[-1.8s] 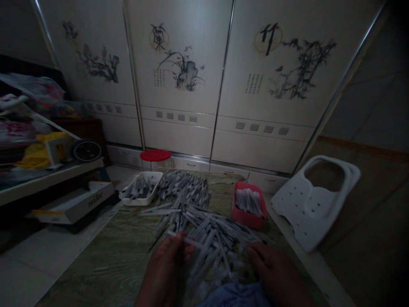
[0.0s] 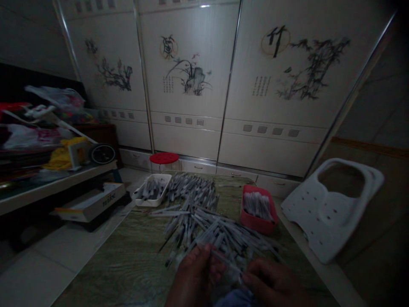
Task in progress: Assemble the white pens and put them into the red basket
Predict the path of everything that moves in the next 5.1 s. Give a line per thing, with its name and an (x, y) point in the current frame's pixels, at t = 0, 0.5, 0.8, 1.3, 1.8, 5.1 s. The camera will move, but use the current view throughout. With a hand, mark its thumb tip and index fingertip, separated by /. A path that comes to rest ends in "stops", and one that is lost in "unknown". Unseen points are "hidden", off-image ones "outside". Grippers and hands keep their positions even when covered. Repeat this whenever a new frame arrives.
left hand: (212, 245)/(213, 250) (208, 247)/(206, 246) (205, 246)/(204, 246) (207, 246)/(205, 247) (209, 246)/(207, 248) (215, 245)/(215, 252)
right hand: (245, 277)/(251, 290) (267, 254)/(274, 271) (275, 273)/(274, 278) (268, 263)/(269, 270) (249, 262)/(244, 263) unknown

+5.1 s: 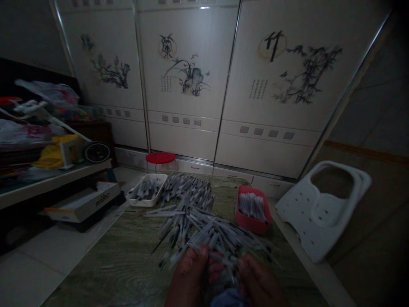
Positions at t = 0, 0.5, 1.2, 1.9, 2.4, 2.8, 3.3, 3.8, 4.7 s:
translucent white pen: (216, 255) (216, 255) (216, 254) (217, 255) (218, 257) (250, 243) (267, 238) (276, 236) (241, 254)
left hand: (209, 245)/(209, 252) (209, 245)/(209, 251) (208, 245)/(208, 251) (210, 246)/(211, 252) (214, 251)/(214, 255) (211, 250)/(210, 251) (223, 280)/(228, 287) (228, 270)/(231, 277) (209, 243)/(205, 237)

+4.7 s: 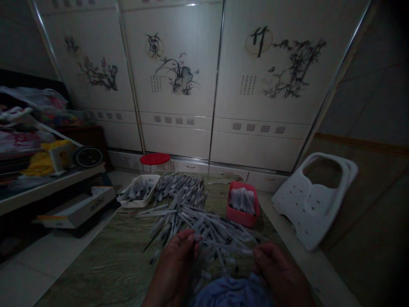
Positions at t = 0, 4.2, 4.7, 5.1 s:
translucent white pen: (225, 246) (236, 196) (237, 198) hidden
right hand: (253, 249)/(253, 260) (236, 201)/(237, 197) (240, 201)/(239, 203) (249, 250)/(246, 252)

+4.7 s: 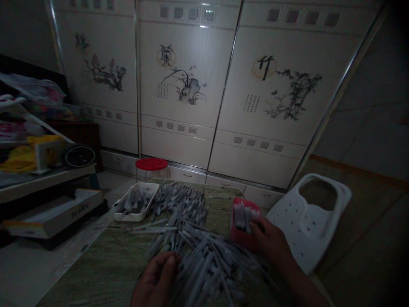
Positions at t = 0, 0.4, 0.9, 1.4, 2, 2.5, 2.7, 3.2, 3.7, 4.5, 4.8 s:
translucent white pen: hidden hidden hidden hidden (226, 279) (228, 280) (231, 273) (223, 296) (221, 278) (208, 278) outside
right hand: (251, 224)/(247, 225) (262, 284)/(257, 285) (239, 299)/(239, 304) (253, 296)/(251, 301) (236, 300)/(237, 305) (242, 294)/(245, 306) (248, 292)/(250, 304) outside (257, 282)/(253, 287) (268, 272)/(265, 276) (277, 271)/(274, 278)

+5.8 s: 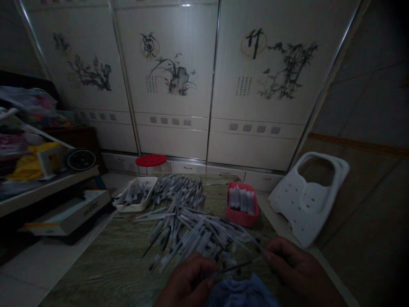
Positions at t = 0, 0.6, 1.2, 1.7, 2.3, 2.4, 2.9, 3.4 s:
translucent white pen: (211, 274) (215, 273) (211, 260) (211, 260) (213, 269) (217, 274) (220, 277) (220, 279)
thin dark pen refill: (242, 264) (230, 266) hidden hidden hidden hidden hidden hidden
left hand: (215, 279)/(219, 280) (219, 281)/(224, 279) (209, 263)/(209, 264) (210, 265)/(209, 265) (214, 273)/(214, 273) (217, 278)/(217, 279) (218, 285)/(219, 285) (219, 288)/(220, 289)
right hand: (264, 253)/(268, 264) (243, 259)/(238, 267) (246, 262)/(238, 260) (248, 276)/(240, 276) (243, 271)/(242, 272) (237, 272)/(237, 273) (231, 280)/(230, 281) (230, 284)/(230, 287)

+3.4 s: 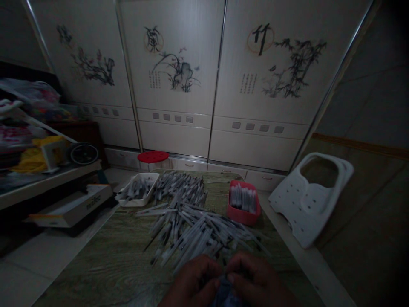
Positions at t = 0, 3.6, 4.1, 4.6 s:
translucent white pen: (221, 275) hidden (227, 269) (219, 247)

